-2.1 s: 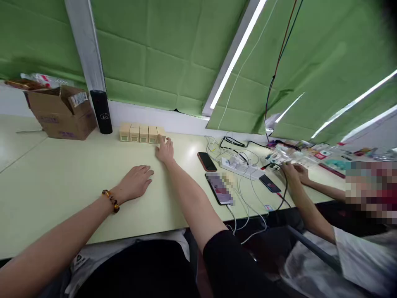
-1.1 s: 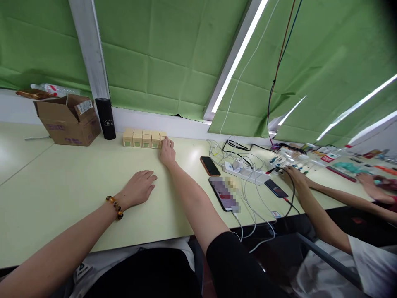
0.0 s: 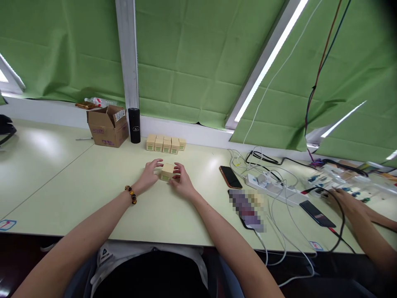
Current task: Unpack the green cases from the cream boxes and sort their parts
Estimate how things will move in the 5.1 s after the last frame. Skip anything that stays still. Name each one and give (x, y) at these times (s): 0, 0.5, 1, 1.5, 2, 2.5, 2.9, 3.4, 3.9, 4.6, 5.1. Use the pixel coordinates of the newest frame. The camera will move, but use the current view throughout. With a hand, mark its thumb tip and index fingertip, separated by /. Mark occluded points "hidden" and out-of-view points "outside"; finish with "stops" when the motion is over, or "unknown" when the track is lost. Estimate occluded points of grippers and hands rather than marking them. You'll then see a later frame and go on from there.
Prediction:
left hand: (154, 178)/(163, 162) (152, 174)/(158, 164) (156, 176)/(161, 167) (168, 178)/(163, 165) (168, 176)/(171, 164) (168, 176)/(174, 165) (168, 176)/(175, 167) (168, 177)/(168, 164) (169, 177)/(174, 165) (166, 174)/(171, 159) (168, 178)/(181, 166)
right hand: (171, 181)/(173, 164) (181, 174)/(181, 165) (172, 182)/(173, 166) (174, 178)/(175, 166) (172, 175)/(176, 162) (175, 177)/(178, 161) (175, 178)/(178, 159) (184, 169)/(189, 159) (190, 169)/(189, 161) (178, 181)/(176, 180) (179, 174)/(177, 173)

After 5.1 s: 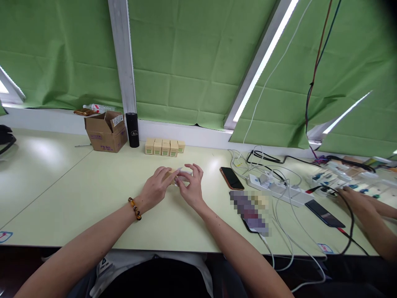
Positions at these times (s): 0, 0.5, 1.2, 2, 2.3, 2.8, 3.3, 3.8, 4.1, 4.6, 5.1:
cream cardboard box: (173, 174) (169, 170) (162, 164) (171, 171) (176, 168) (176, 169) (175, 169) (173, 170) (173, 171) (173, 172) (176, 167)
green case shell: (175, 173) (180, 173) (176, 179) (177, 183) stops
left hand: (167, 182)/(179, 169) (162, 175)/(170, 162) (156, 164)/(157, 160) (162, 168)/(168, 165) (164, 171)/(167, 164) (172, 180)/(169, 163) (171, 180)/(169, 164) (171, 180)/(168, 163) (171, 180)/(168, 164) (171, 182)/(169, 163) (174, 184)/(172, 166)
right hand: (178, 177)/(176, 176) (185, 170)/(186, 174) (180, 176)/(179, 178) (173, 179)/(172, 175) (178, 174)/(177, 172) (178, 173)/(178, 171) (176, 174)/(177, 172) (175, 176)/(177, 171) (175, 176)/(176, 172) (175, 177)/(176, 172) (180, 172)/(178, 172)

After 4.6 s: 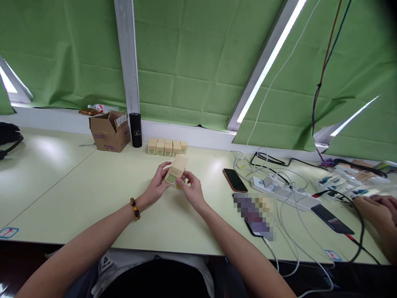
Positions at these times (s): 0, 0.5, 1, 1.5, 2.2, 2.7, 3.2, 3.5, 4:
cream cardboard box: (176, 172) (179, 168) (179, 170) (179, 170) (179, 174) (181, 174) (173, 171) (176, 174) (150, 154)
left hand: (173, 182)/(172, 164) (176, 185)/(175, 166) (172, 178)/(176, 169) (173, 179)/(176, 170) (174, 180)/(173, 174) (175, 179)/(171, 179) (164, 176)/(160, 177) (166, 178)/(164, 178) (146, 159)/(142, 158)
right hand: (177, 177)/(178, 173) (182, 172)/(181, 172) (181, 173)/(180, 173) (181, 174)/(180, 171) (180, 174)/(181, 171) (182, 174)/(182, 172) (185, 177)/(185, 171) (185, 177)/(184, 172) (186, 174)/(185, 171)

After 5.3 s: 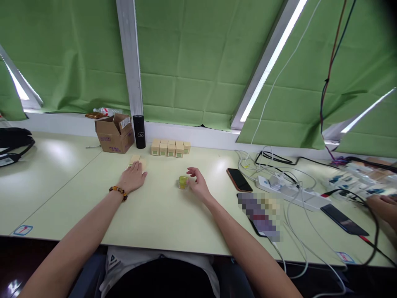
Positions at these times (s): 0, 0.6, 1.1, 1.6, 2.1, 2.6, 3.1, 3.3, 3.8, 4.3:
green case shell: (182, 180) (183, 181) (181, 175) (172, 171) (177, 176) (179, 178) (182, 177) (189, 173) (189, 180) (187, 181)
clear plastic cover: (180, 184) (181, 185) (178, 179) (170, 176) (174, 180) (172, 183) (174, 180) (171, 178) (168, 168) (167, 169)
small white insert: hidden hidden hidden hidden hidden hidden hidden (185, 176) (186, 183) (183, 185)
left hand: (145, 172)/(141, 164) (157, 172)/(161, 165) (183, 188)/(178, 172) (166, 169)/(173, 176) (178, 185)/(175, 172) (176, 187)/(177, 175) (175, 187)/(176, 176) (172, 184)/(172, 174) (166, 170)/(170, 168) (161, 167)/(168, 168)
right hand: (187, 181)/(188, 170) (184, 189)/(184, 178) (178, 182)/(182, 174) (184, 175)/(184, 173) (183, 175)/(183, 176) (184, 175)/(185, 179) (187, 173)/(189, 178) (194, 169)/(195, 174) (189, 175)/(193, 178) (187, 177)/(190, 180)

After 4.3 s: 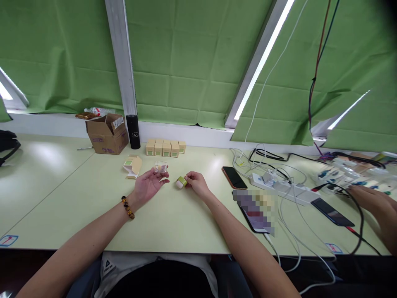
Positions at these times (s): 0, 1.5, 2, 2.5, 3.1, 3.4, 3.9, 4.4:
green case shell: (182, 181) (179, 183) (179, 183) (179, 182) (177, 177) (172, 179) stops
clear plastic cover: (161, 170) (194, 170) (195, 172) stops
small white insert: (179, 185) (177, 187) (177, 187) (177, 186) (178, 180) (175, 180) stops
left hand: (156, 167)/(163, 168) (166, 183)/(168, 172) (167, 184)/(170, 176) (166, 184)/(170, 176) (166, 184)/(171, 174) (170, 185)/(175, 173) (168, 180)/(169, 169) (172, 180)/(174, 170)
right hand: (182, 177)/(186, 180) (199, 174)/(195, 172) (201, 178)/(197, 175) (178, 189)/(176, 176) (178, 184)/(174, 174) (176, 182)/(178, 173) (174, 185)/(176, 170) (169, 185)/(176, 177)

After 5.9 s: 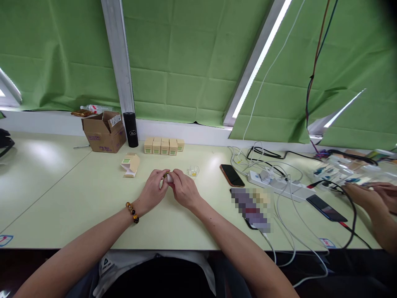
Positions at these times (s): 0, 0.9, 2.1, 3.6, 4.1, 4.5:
small white insert: (170, 178) (189, 164) (182, 173) hidden hidden hidden
left hand: (165, 178)/(171, 171) (167, 178)/(167, 168) (165, 175)/(164, 165) (167, 182)/(170, 173) (167, 180)/(170, 177) (167, 177)/(168, 174)
right hand: (169, 181)/(165, 173) (194, 162)/(189, 165) (184, 175)/(182, 168) (175, 179)/(172, 169) (172, 178)/(172, 179) (171, 183)/(173, 169)

